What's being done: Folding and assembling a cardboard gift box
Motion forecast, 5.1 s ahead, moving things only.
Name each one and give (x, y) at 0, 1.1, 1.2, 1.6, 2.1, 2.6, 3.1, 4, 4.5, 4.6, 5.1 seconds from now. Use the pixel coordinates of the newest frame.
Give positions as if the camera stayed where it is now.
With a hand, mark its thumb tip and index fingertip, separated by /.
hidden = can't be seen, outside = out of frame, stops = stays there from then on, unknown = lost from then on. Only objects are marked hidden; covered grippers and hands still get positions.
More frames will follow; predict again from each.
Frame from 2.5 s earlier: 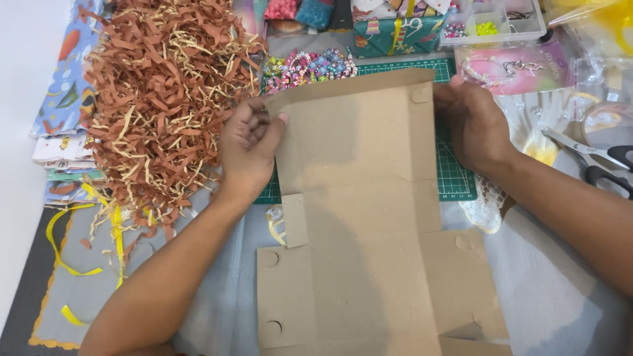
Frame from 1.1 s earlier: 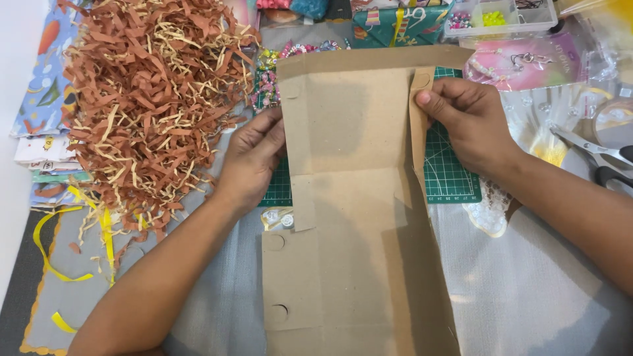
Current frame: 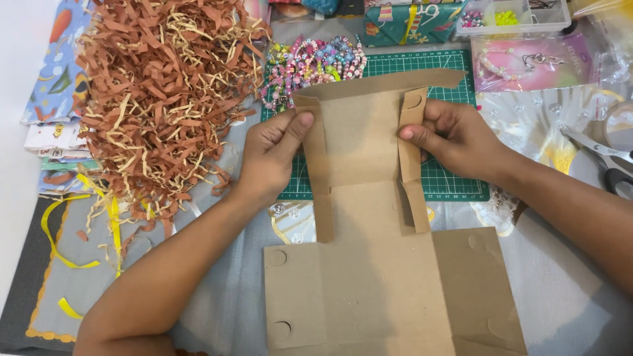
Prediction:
brown cardboard box blank: (376, 239) (366, 199) (368, 196) (364, 191) (362, 176) (372, 179) (371, 166) (384, 206) (386, 228) (384, 227) (382, 198)
left hand: (309, 105)/(323, 127) (305, 131)/(307, 151) (314, 129)/(324, 150) (321, 146)/(323, 154) (306, 133)/(315, 149) (323, 172)/(321, 179) (305, 140)/(319, 165) (324, 189)/(337, 184) (313, 138)/(323, 148) (310, 137)/(317, 148) (340, 169)/(344, 144)
right hand: (404, 133)/(404, 137) (408, 134)/(405, 140) (414, 130)/(413, 138) (413, 129)/(411, 136) (400, 138)/(413, 154) (406, 170)/(421, 176) (418, 146)/(431, 163) (439, 90)/(414, 103) (415, 133)/(408, 122) (413, 139)/(405, 128) (420, 120)/(415, 116)

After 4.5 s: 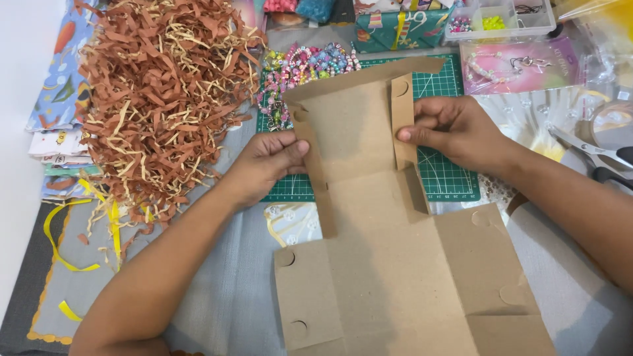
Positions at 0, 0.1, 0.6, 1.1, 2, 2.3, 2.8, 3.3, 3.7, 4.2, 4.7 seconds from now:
brown cardboard box blank: (381, 229) (379, 228) (376, 200) (375, 203) (383, 237) (382, 237) (382, 239) (381, 244) (379, 245) (380, 243) (376, 234)
left hand: (308, 142)/(318, 151) (305, 141)/(312, 152) (334, 172)/(338, 147) (317, 148)/(329, 160) (317, 134)/(327, 147) (316, 138)/(322, 152) (320, 139)/(311, 161) (308, 116)/(312, 104) (311, 131)/(319, 116) (313, 146)/(325, 129) (294, 124)/(309, 125)
right hand: (409, 135)/(401, 125) (407, 142)/(399, 131) (413, 124)/(408, 119) (412, 127)/(407, 123) (416, 102)/(404, 124) (444, 80)/(432, 63) (416, 98)/(416, 97) (417, 98)/(420, 99) (433, 97)/(428, 99) (462, 89)/(456, 105) (408, 121)/(415, 143)

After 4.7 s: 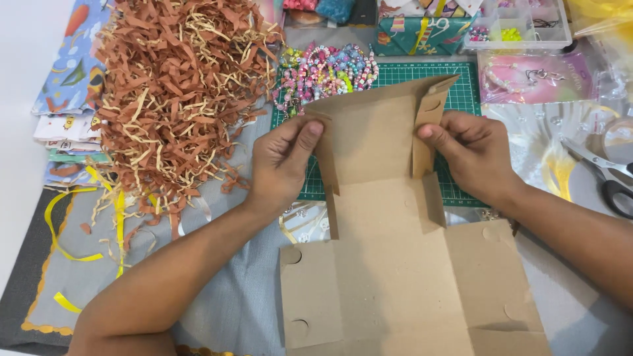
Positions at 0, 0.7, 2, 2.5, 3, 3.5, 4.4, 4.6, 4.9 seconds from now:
brown cardboard box blank: (390, 235) (367, 184) (378, 184) (383, 163) (391, 161) (386, 167) (374, 151) stops
left hand: (315, 121)/(330, 122) (313, 121)/(315, 122) (336, 181)/(330, 189) (308, 130)/(314, 163) (334, 179)/(333, 165) (337, 183)/(346, 172) (333, 167)/(341, 153) (336, 173)/(345, 155) (344, 201)/(355, 186)
right hand: (425, 124)/(430, 147) (431, 141)/(401, 131) (422, 176)/(410, 172) (430, 155)/(415, 149) (433, 150)/(419, 146) (456, 127)/(411, 142) (439, 185)/(421, 181) (427, 181)/(428, 179) (425, 176)/(430, 178)

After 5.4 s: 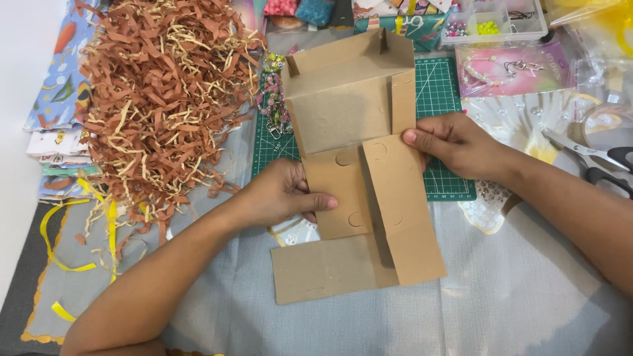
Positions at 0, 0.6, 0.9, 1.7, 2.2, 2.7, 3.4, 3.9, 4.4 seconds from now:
brown cardboard box blank: (358, 153) (351, 147) (350, 142) (351, 166) (351, 176) (359, 164) (371, 153) (356, 158) (350, 156)
left hand: (335, 206)/(340, 190) (323, 204)/(326, 185) (322, 220)/(324, 213) (330, 248)/(334, 250) (332, 259)/(336, 266) (323, 263)/(339, 253) (299, 257)/(320, 230) (334, 269)/(342, 238) (333, 261)/(337, 227)
right hand: (404, 134)/(413, 163) (394, 169)/(389, 177) (387, 158)/(381, 163) (408, 238)/(406, 249) (413, 262)/(392, 259) (412, 252)/(385, 243) (414, 243)/(387, 231) (403, 256)/(382, 231) (401, 258)/(415, 212)

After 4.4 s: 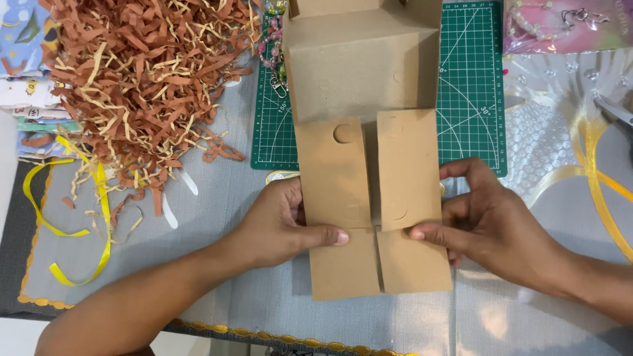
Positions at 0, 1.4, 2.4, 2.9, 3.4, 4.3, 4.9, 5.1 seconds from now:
brown cardboard box blank: (368, 121) (367, 129) (363, 141) (364, 144) (372, 143) (365, 143) stops
left hand: (345, 239)/(350, 200) (360, 276)/(371, 227) (348, 281)/(386, 231) (327, 251)/(302, 243) (304, 181)/(325, 164) (290, 246)/(275, 254) (332, 256)/(378, 242) (337, 279)/(378, 236)
right hand: (417, 236)/(435, 187) (458, 273)/(414, 218) (462, 306)/(408, 235) outside/(470, 262) (461, 193)/(455, 155) (487, 316)/(437, 203) (441, 242)/(390, 225) (432, 243)/(388, 224)

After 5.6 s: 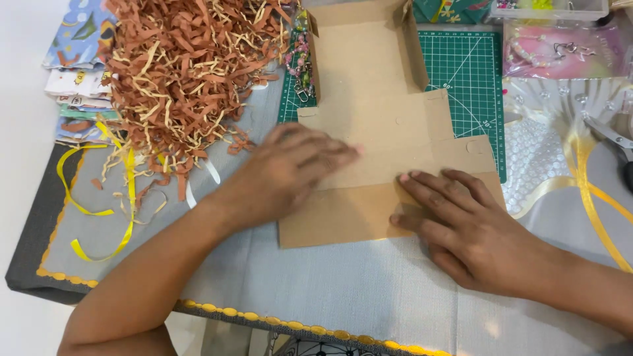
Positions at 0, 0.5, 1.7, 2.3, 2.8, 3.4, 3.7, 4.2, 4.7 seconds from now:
brown cardboard box blank: (381, 140) (386, 148) (389, 161) (391, 152) (368, 152) (363, 150) (363, 146) (365, 145) (364, 138)
left hand: (324, 176)/(357, 154) (303, 123)/(318, 123) (345, 206)/(346, 191) (368, 264)/(379, 216) (347, 227)/(367, 222) (356, 199)/(361, 193) (326, 220)/(354, 226) (359, 205)/(367, 204) (304, 198)/(313, 181)
right hand: (424, 244)/(395, 219) (442, 247)/(410, 177) (536, 221)/(469, 185) (488, 238)/(468, 248) (452, 267)/(450, 248) (464, 263)/(485, 261) (475, 242)/(484, 234) (443, 265)/(435, 226) (448, 202)/(448, 205)

